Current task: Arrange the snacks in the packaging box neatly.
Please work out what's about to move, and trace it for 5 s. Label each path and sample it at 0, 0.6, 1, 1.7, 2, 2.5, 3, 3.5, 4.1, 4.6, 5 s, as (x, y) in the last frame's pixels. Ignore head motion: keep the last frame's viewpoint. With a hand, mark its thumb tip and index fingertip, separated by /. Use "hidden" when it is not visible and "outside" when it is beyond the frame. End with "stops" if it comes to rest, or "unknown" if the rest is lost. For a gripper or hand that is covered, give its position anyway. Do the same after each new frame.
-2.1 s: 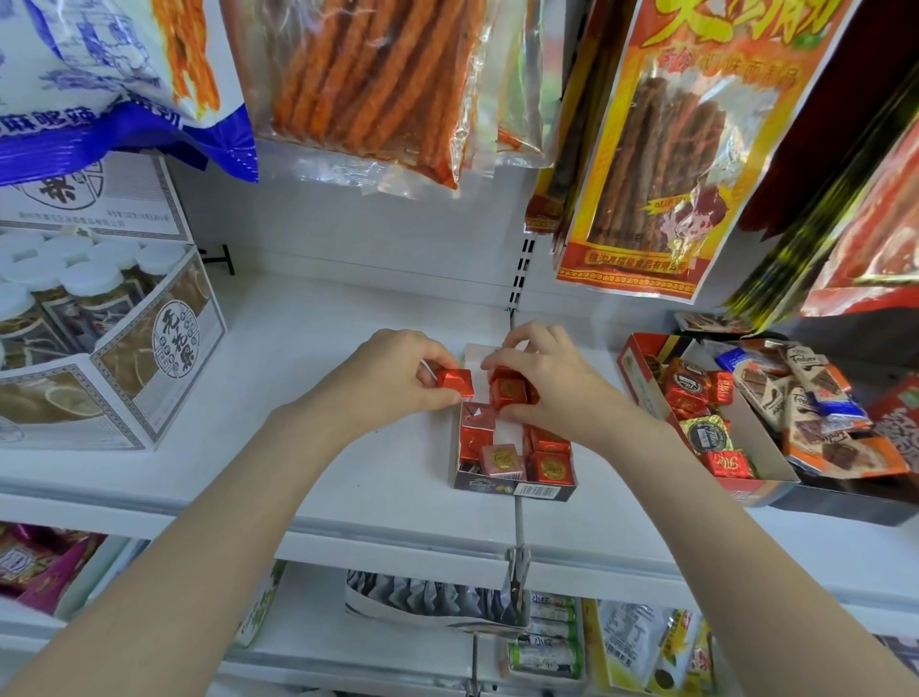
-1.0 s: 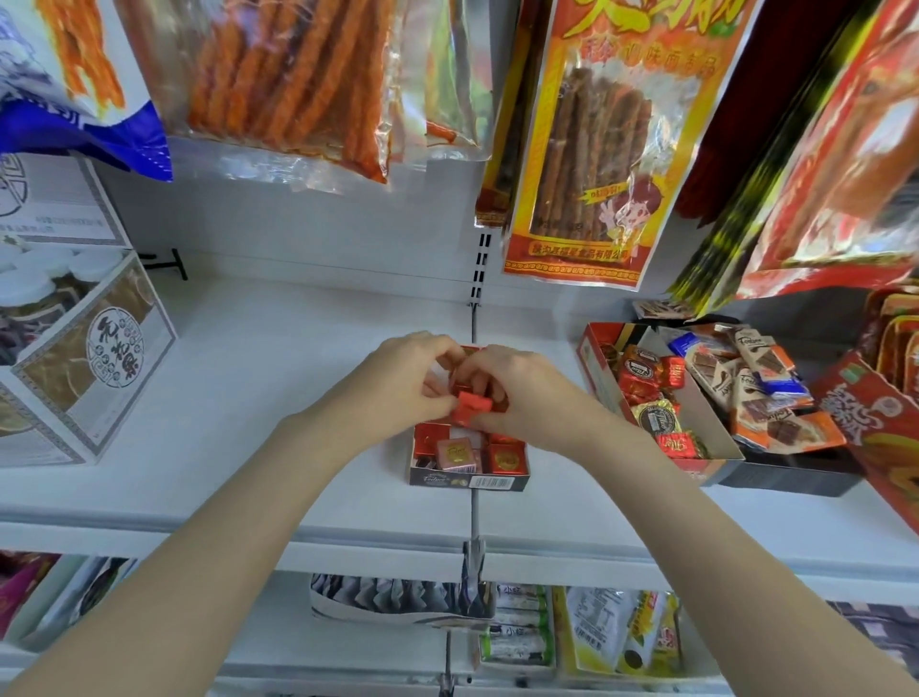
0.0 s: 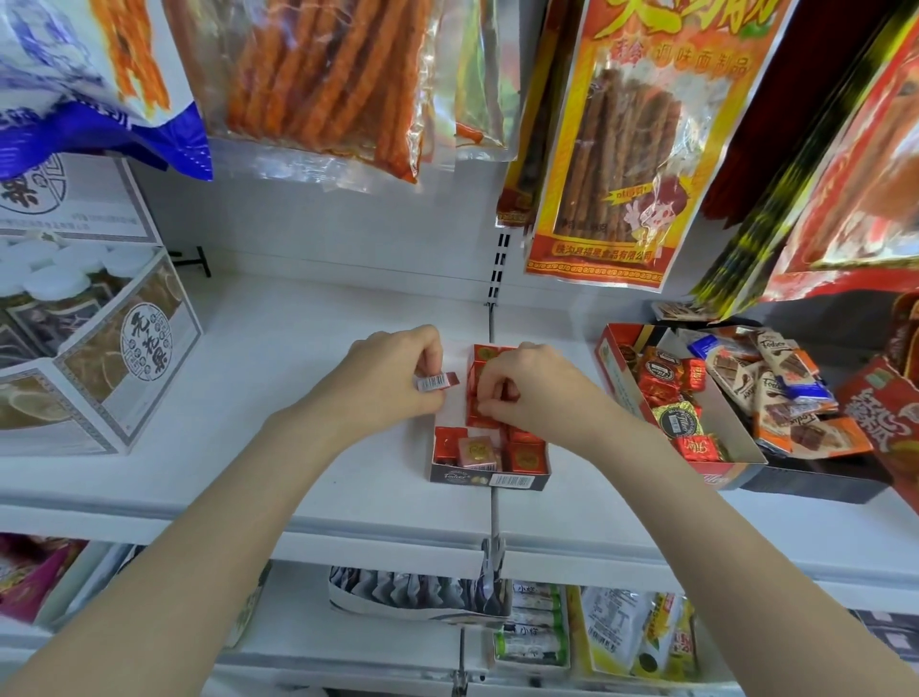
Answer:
pink square candy with barcode: (437, 381) (421, 393) (433, 388) (430, 392) (434, 390) (442, 394) (434, 393) (433, 394) (471, 416) (492, 437) (491, 428)
pink square candy with gold seal: (477, 453) (477, 453) (477, 453) (482, 453) (487, 456) (487, 433) (481, 425) (482, 433) (499, 460) stops
red square candy with gold seal: (448, 444) (457, 415) (486, 396) (484, 397) (484, 397) hidden hidden hidden hidden hidden hidden
left hand: (442, 390)/(436, 376) (438, 404)/(417, 390) (451, 409)/(428, 385) (447, 412)/(425, 389) (447, 411)/(432, 386) (450, 414)/(453, 373) (445, 414)/(444, 380) (443, 414)/(445, 382) (490, 440)/(482, 397) (485, 456)/(502, 429) (467, 435)/(500, 437)
right hand: (479, 398)/(479, 401) (447, 426)/(466, 407) (482, 412)/(480, 391) (477, 456)/(490, 458) (476, 462)/(476, 435) (487, 425)/(490, 408) (467, 419)/(464, 396) (461, 446)/(444, 420) (502, 411)/(491, 393) (503, 458)/(497, 451) (506, 446)/(486, 448)

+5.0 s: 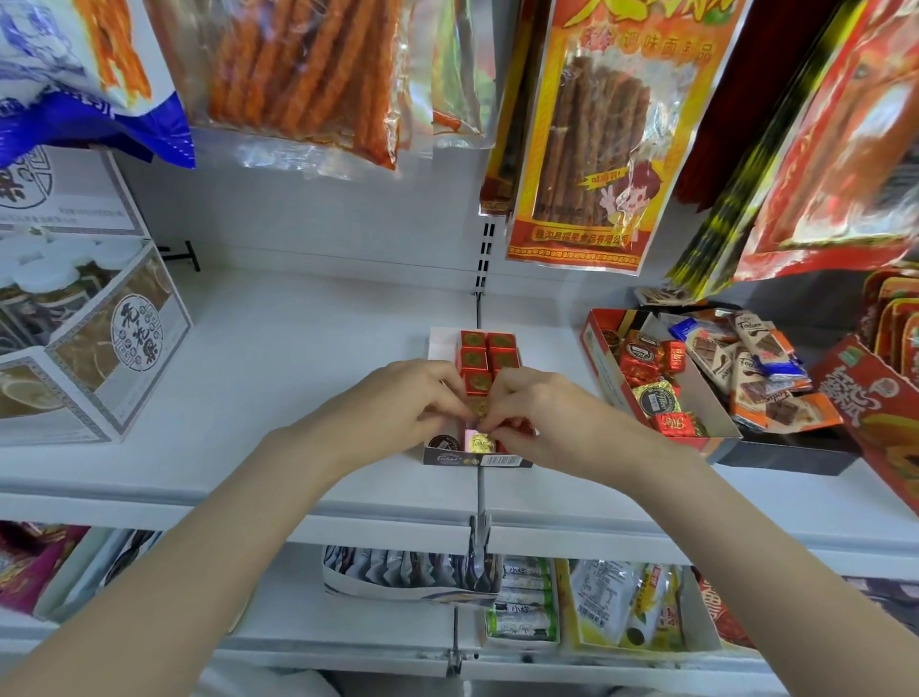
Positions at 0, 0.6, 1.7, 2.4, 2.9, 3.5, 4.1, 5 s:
red square candy with gold seal: (472, 359) (472, 359) (472, 359) (467, 359) (462, 342) (468, 353) (473, 361) (473, 361)
left hand: (454, 417)/(486, 419) (461, 433)/(467, 414) (471, 372)/(471, 322) (462, 360)/(462, 328) (456, 346)/(452, 311) (460, 361)/(458, 342) (459, 371)/(461, 368) (478, 423)/(468, 411)
right hand: (491, 426)/(473, 429) (514, 412)/(476, 424) (520, 359)/(495, 330) (481, 343)/(451, 336) (502, 331)/(475, 327) (460, 356)/(467, 340) (513, 338)/(494, 318) (474, 424)/(474, 381)

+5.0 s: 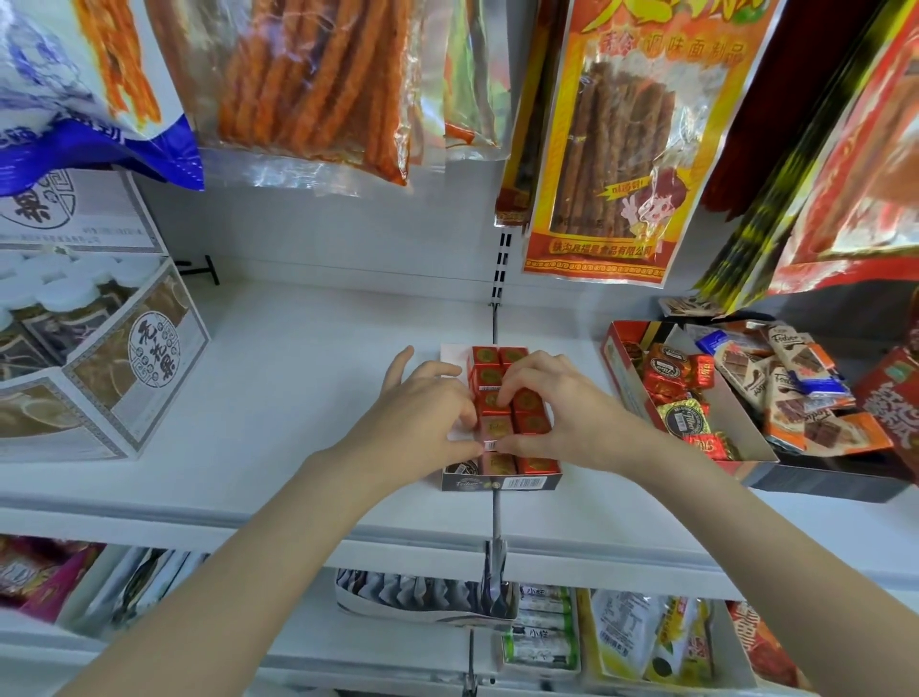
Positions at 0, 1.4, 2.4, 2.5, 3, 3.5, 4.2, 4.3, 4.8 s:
left hand: (493, 442)/(482, 428) (512, 432)/(519, 375) (508, 454)/(543, 442) (507, 455)/(541, 440) (504, 452)/(538, 436) (504, 451)/(541, 436) (517, 422)/(506, 356) (519, 423)/(508, 355) (525, 414)/(524, 362)
right hand: (488, 443)/(489, 398) (528, 398)/(520, 350) (539, 428)/(544, 413) (536, 419)/(532, 405) (529, 430)/(526, 415) (533, 423)/(521, 424) (532, 367)/(509, 360) (540, 353)/(509, 351) (522, 349)/(516, 350)

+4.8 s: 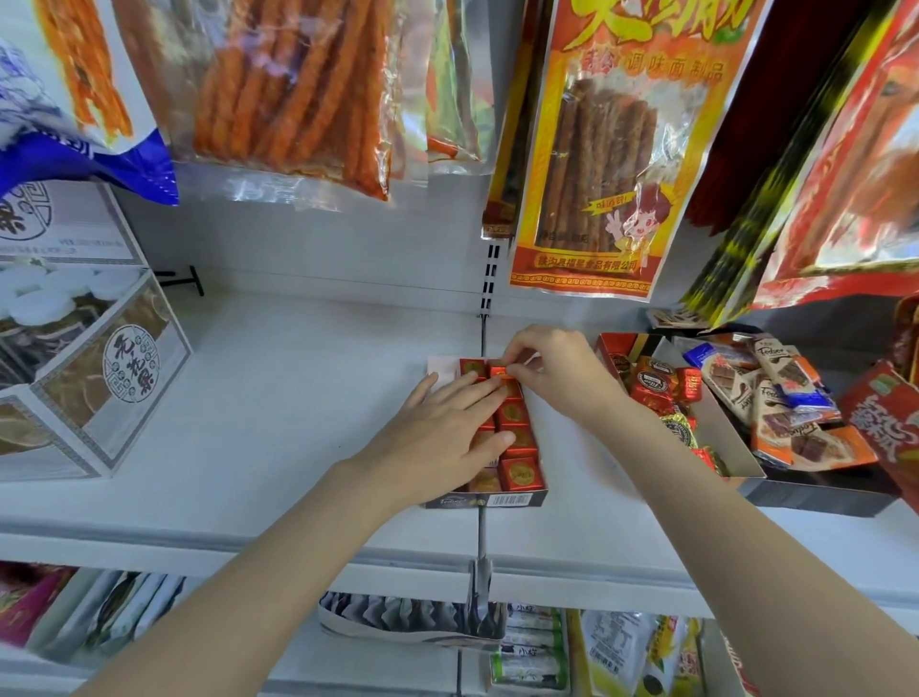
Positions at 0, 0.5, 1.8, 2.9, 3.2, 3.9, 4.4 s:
red square candy with gold seal: (517, 440) (517, 440) (519, 469) (521, 472) (525, 474) (523, 463) (525, 475)
left hand: (511, 429)/(512, 375) (505, 419)/(507, 363) (515, 435)/(512, 381) (514, 434)/(516, 381) (515, 435)/(516, 382) (488, 396)/(511, 389) (494, 451)/(526, 441)
right hand: (510, 362)/(504, 362) (519, 360)/(502, 362) (521, 450)/(526, 444) (545, 449)/(498, 456) (547, 451)/(502, 461) (511, 458)/(510, 451) (546, 455)/(487, 466)

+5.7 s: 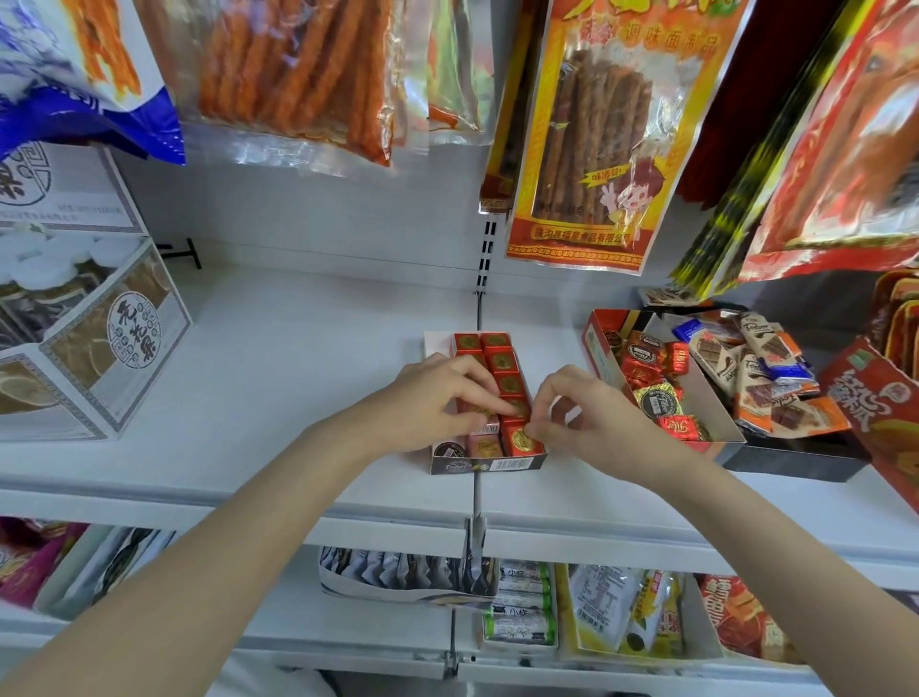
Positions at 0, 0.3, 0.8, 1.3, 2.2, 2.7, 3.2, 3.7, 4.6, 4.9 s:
red square candy with gold seal: (521, 440) (522, 440) (522, 440) (522, 440) (522, 439) (573, 389) (576, 397) (534, 398) (515, 418) (548, 384)
red square candy with gold seal: hidden (512, 409) (512, 409) (512, 409) (512, 409) (512, 409) (521, 401) (478, 439) (483, 438) (484, 443)
left hand: (488, 419)/(522, 407) (451, 359)/(475, 358) (495, 408)/(487, 382) (476, 371)/(471, 326) (489, 426)/(522, 386) (503, 400)/(511, 368) (534, 409)/(521, 375) (488, 454)/(477, 426) (509, 444)/(518, 417) (521, 454)/(520, 433)
right hand: (521, 428)/(533, 426) (523, 397)/(520, 397) (514, 408)/(516, 411) (522, 341)/(505, 325) (529, 442)/(503, 424) (569, 389)/(574, 367) (570, 395)/(574, 373) (527, 395)/(532, 379) (546, 406)/(509, 428) (544, 375)/(526, 357)

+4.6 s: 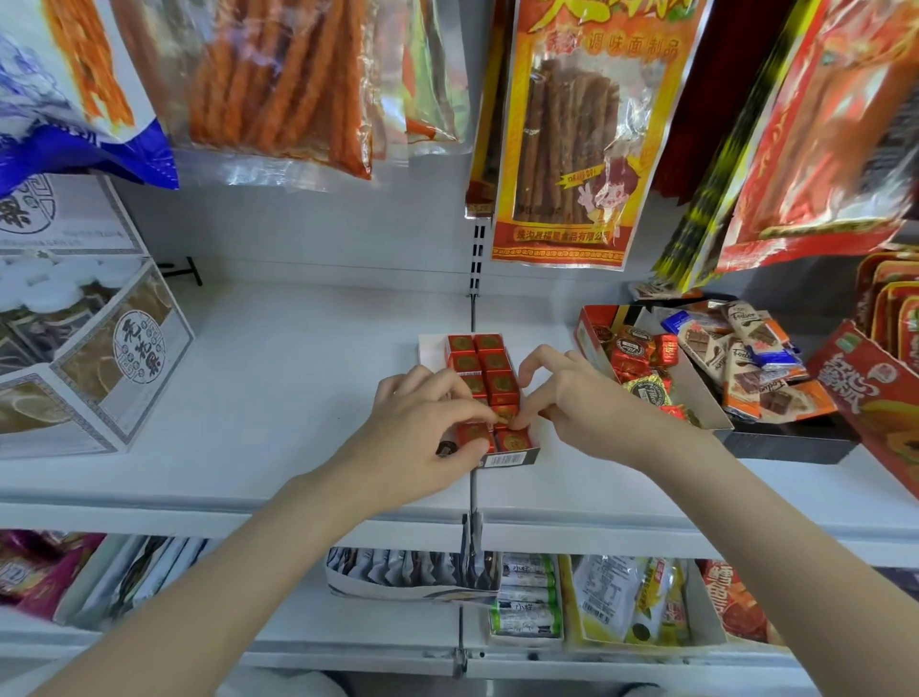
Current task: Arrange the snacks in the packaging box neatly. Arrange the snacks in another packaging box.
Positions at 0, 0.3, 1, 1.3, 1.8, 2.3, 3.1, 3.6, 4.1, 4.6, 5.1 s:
small open cardboard candy tray: (478, 404) (478, 404) (478, 404) (478, 404) (476, 401) (471, 401) (471, 401) (471, 401) (473, 398) (473, 366) (474, 352)
red square candy with gold seal: (508, 415) (537, 380) (499, 399) (504, 409) (504, 403) (506, 406) (502, 402) (501, 385) stops
red square candy with gold seal: (475, 435) (477, 440) (475, 439) (473, 438) (482, 434) (504, 433) (512, 430) stops
left hand: (499, 440)/(510, 414) (511, 449)/(513, 430) (490, 418)/(496, 394) (478, 417)/(480, 399) (482, 448)/(478, 428) (497, 429)/(509, 422) (491, 407)/(506, 391) (458, 378)/(474, 343) (473, 415)/(480, 391) (448, 403)/(460, 376) (447, 378)/(461, 351)
right hand: (538, 403)/(503, 425) (533, 372)/(515, 356) (501, 410)/(502, 389) (507, 417)/(514, 399) (510, 398)/(512, 383) (513, 423)/(507, 412) (519, 425)/(503, 414) (513, 425)/(501, 408) (516, 434)/(506, 406) (510, 445)/(504, 410) (540, 369)/(524, 346)

